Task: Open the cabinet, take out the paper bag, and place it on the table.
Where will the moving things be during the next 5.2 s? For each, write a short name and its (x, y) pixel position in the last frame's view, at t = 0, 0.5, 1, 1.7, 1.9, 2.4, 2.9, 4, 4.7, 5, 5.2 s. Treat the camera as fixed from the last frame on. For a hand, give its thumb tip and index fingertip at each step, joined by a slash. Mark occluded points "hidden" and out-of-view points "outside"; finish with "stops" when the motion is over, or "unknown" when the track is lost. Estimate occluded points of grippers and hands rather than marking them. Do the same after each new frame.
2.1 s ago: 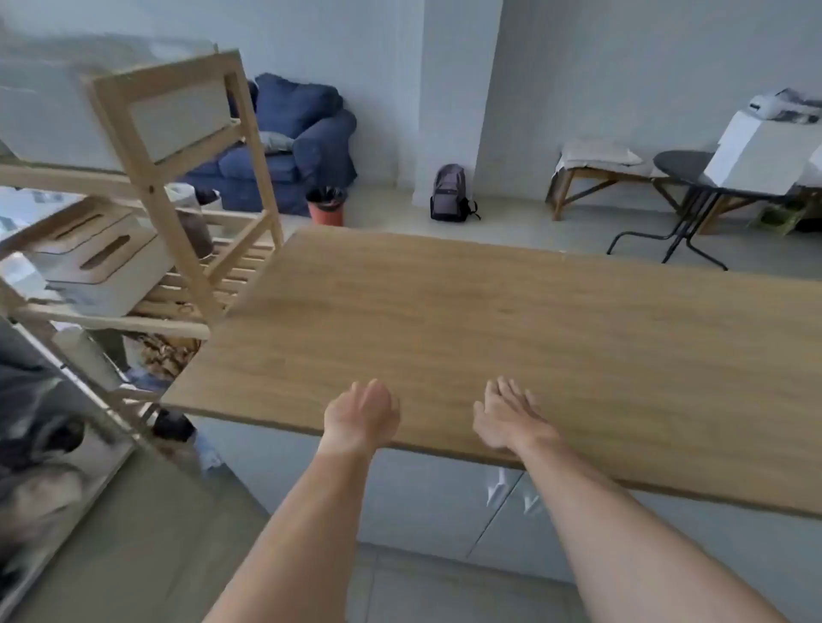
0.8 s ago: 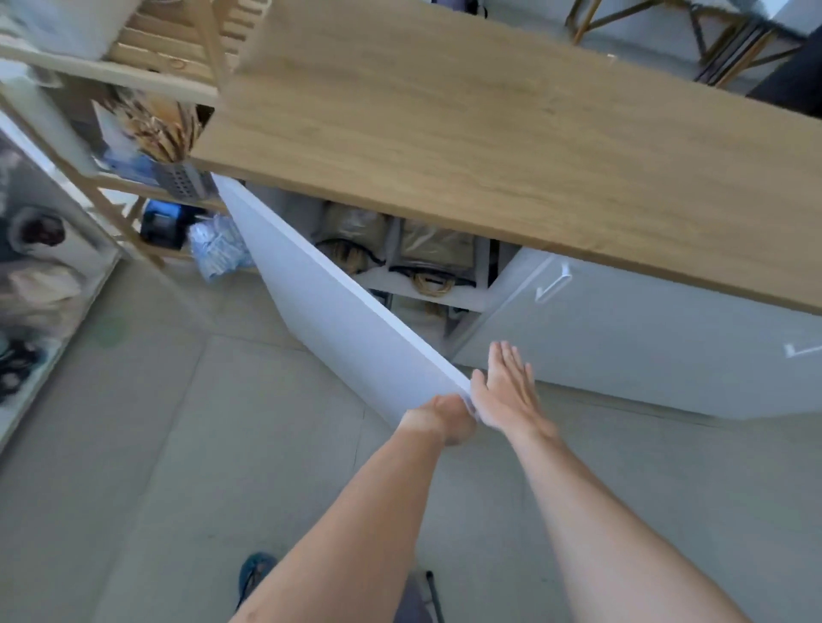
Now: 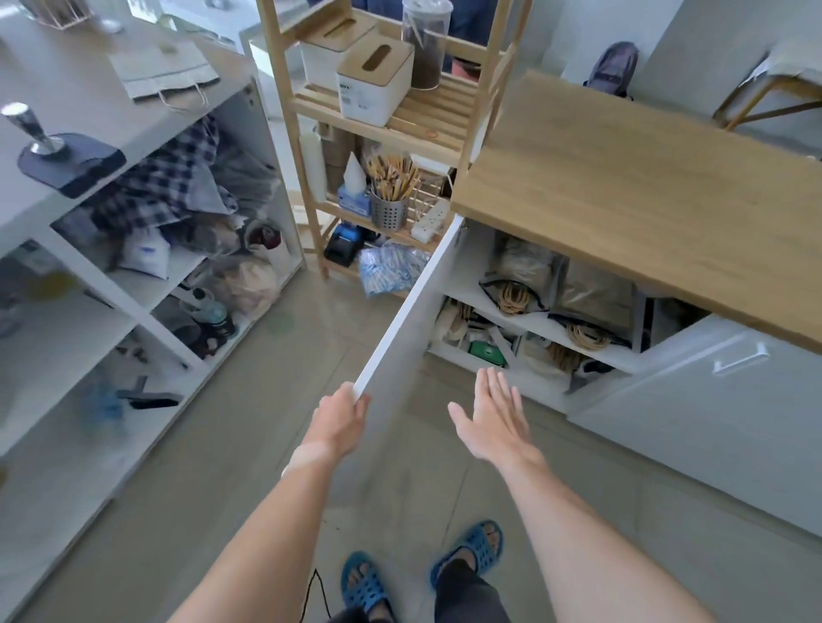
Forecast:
white cabinet door: (401, 347) (367, 321) stops
striped plastic pack of paper bags: (520, 272) (520, 272) (524, 270) (509, 311) (508, 337) (565, 312) (570, 206) (565, 177) stops
clear plastic pack of large paper bags: (595, 304) (595, 304) (595, 304) (595, 304) (595, 304) (595, 304) (595, 304) (595, 304) (598, 300) (585, 319) (581, 347)
left hand: (361, 394)/(354, 410) (458, 329)/(463, 320) (503, 266)/(483, 259) (497, 298)/(480, 305) (493, 323)/(480, 331) (539, 307)/(523, 314) (550, 199)/(536, 213) (518, 269)/(499, 276) (572, 290)/(559, 289) (560, 312)/(546, 312) (553, 334)/(541, 337)
right hand: (455, 399)/(487, 364) (505, 364)/(531, 354) (537, 281)/(554, 284) (519, 307)/(544, 314) (522, 337)/(550, 343) (580, 331)/(629, 327) (592, 201)/(627, 206) (619, 339)/(633, 340) (621, 310)/(638, 318) (602, 327)/(616, 343) (601, 353)/(611, 370)

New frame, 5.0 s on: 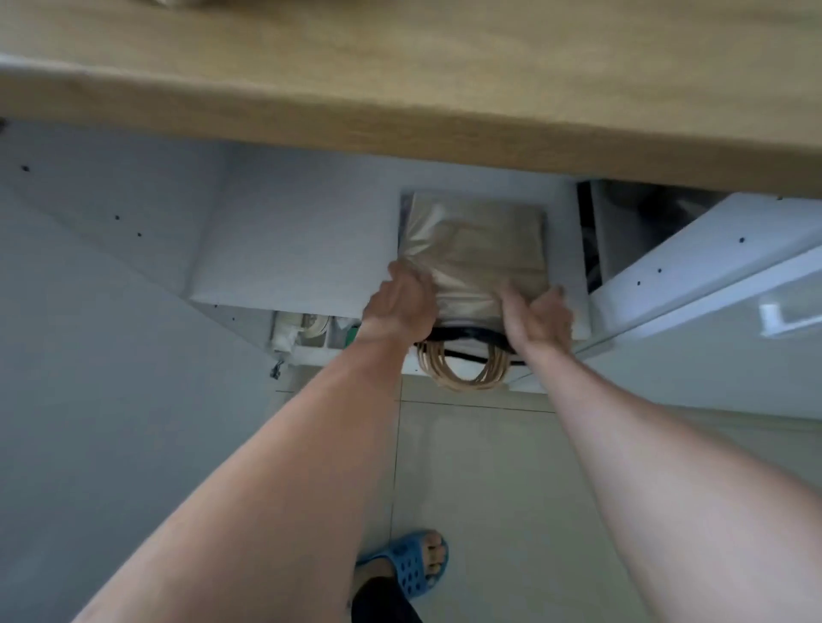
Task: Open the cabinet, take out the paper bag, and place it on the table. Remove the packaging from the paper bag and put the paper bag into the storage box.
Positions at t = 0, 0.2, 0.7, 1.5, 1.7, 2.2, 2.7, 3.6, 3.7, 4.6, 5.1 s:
clear plastic pack of large paper bags: (471, 270) (465, 353) hidden outside outside outside outside stops
left hand: (420, 272)/(401, 275) (399, 342)/(383, 349) unknown
right hand: (508, 276)/(543, 294) (511, 355)/(542, 372) unknown

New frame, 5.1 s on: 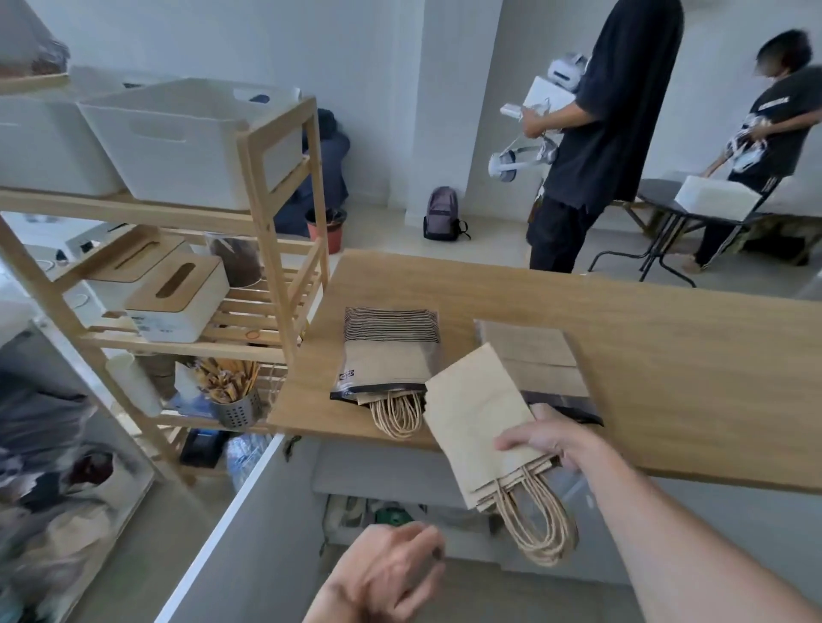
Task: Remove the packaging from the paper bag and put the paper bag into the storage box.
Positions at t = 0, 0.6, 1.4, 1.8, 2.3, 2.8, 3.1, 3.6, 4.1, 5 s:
stack of small brown paper bags: (488, 424) (459, 389) (457, 384) (461, 380) (464, 379) (473, 384) (472, 385) (469, 385) (477, 388) (478, 391)
left hand: (446, 566)/(441, 555) (444, 389)/(457, 390) (457, 383)/(454, 371) (451, 381)/(459, 366) (480, 387)/(469, 378) (466, 380)/(473, 372) (480, 387)/(470, 372) (477, 381)/(472, 375) (483, 391)/(471, 376) (429, 441)/(453, 394)
right hand: (497, 453)/(512, 431) (450, 391)/(466, 374) (456, 357)/(460, 358) (461, 358)/(463, 358) (463, 354)/(464, 361) (469, 354)/(478, 370) (471, 355)/(474, 373) (480, 349)/(476, 371) (486, 359)/(471, 384) (484, 407)/(483, 404)

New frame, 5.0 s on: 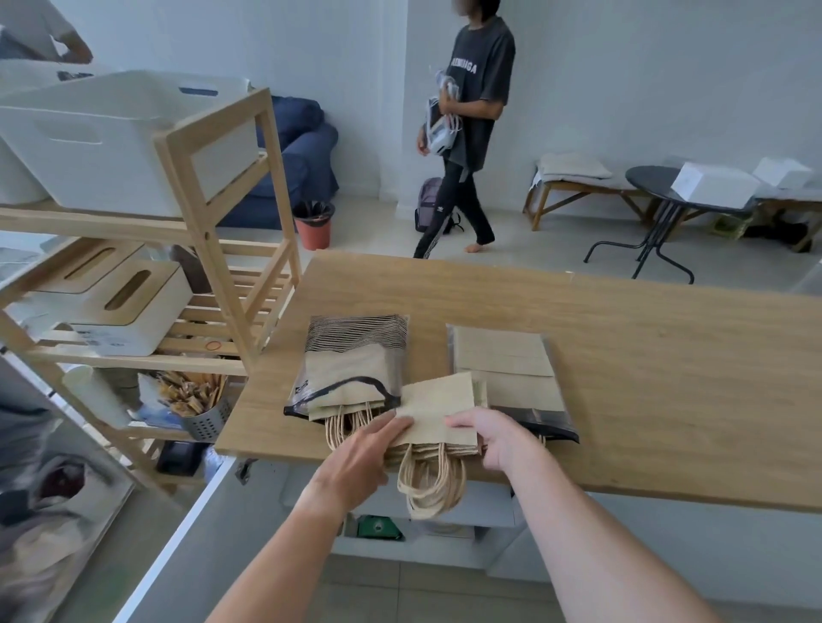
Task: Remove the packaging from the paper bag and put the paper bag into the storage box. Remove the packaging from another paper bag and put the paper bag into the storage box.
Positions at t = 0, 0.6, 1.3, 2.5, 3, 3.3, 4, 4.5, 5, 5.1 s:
stack of small brown paper bags: (437, 414) (428, 406) (426, 412) (408, 144) outside outside outside hidden hidden hidden
left hand: (383, 469)/(409, 417) (405, 408)/(403, 396) (401, 406)/(405, 369) (381, 145)/(374, 128) outside outside outside outside (359, 151)/(346, 167) (408, 192)/(397, 206)
right hand: (442, 433)/(442, 428) (462, 375)/(446, 382) (466, 323)/(446, 344) (424, 130)/(419, 135) outside outside (34, 149)/(44, 140) (68, 22)/(109, 24) (429, 157)/(454, 153) (475, 203)/(496, 195)

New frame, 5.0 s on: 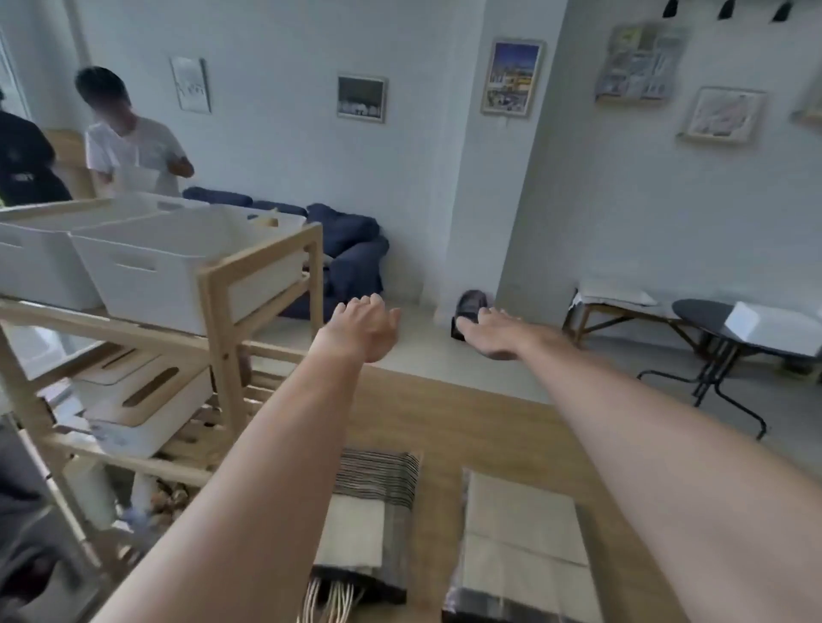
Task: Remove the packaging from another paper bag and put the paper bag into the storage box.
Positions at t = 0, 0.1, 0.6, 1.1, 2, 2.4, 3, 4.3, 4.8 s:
clear plastic pack of large paper bags: (524, 552) (524, 552) (524, 552) (533, 576) (539, 592) (547, 598) (549, 605) (554, 608) outside
left hand: (388, 307)/(375, 317) (433, 352)/(421, 361) outside outside outside outside outside outside outside
right hand: (459, 316)/(487, 309) (504, 367)/(528, 356) outside outside outside outside outside outside outside

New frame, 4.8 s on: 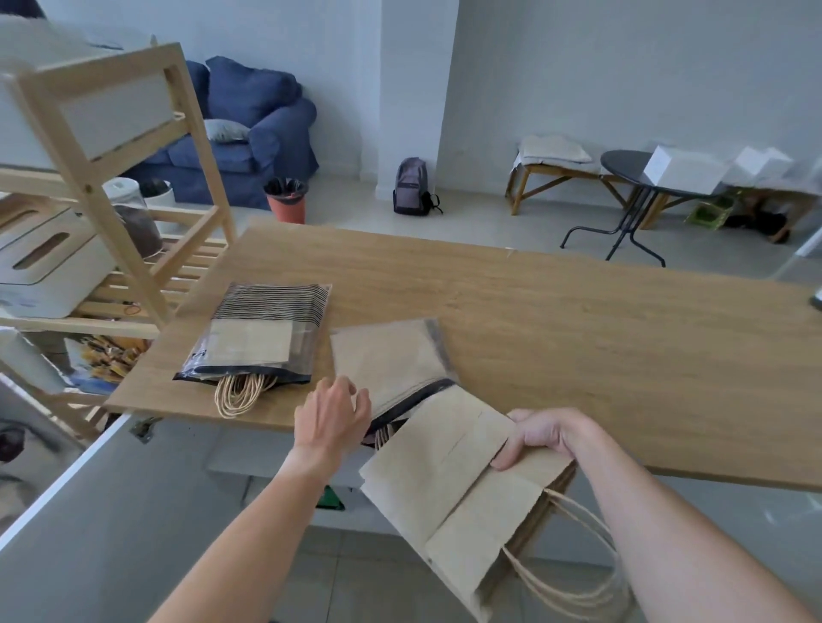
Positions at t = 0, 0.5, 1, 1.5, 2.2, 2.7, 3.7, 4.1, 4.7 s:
clear plastic pack of large paper bags: (388, 366) (388, 348) (374, 353) stops
stack of large brown paper bags: (462, 488) (488, 445) (410, 339) (407, 325) (408, 333) (409, 337) (422, 334) (411, 315) (375, 297)
left hand: (360, 386)/(354, 396) (370, 388)/(366, 398) (370, 329)/(375, 327) (405, 301)/(407, 310) (420, 313)/(399, 293) (381, 314)/(395, 288) (349, 384)/(375, 353) (357, 332)/(382, 311) (356, 272)/(337, 260)
right hand: (499, 477)/(488, 448) (529, 428)/(511, 401) (418, 329)/(419, 313) (397, 279)/(395, 300) (405, 286)/(403, 316) (417, 280)/(408, 319) (438, 318)/(434, 319) (447, 314)/(435, 317) (426, 239)/(413, 241)

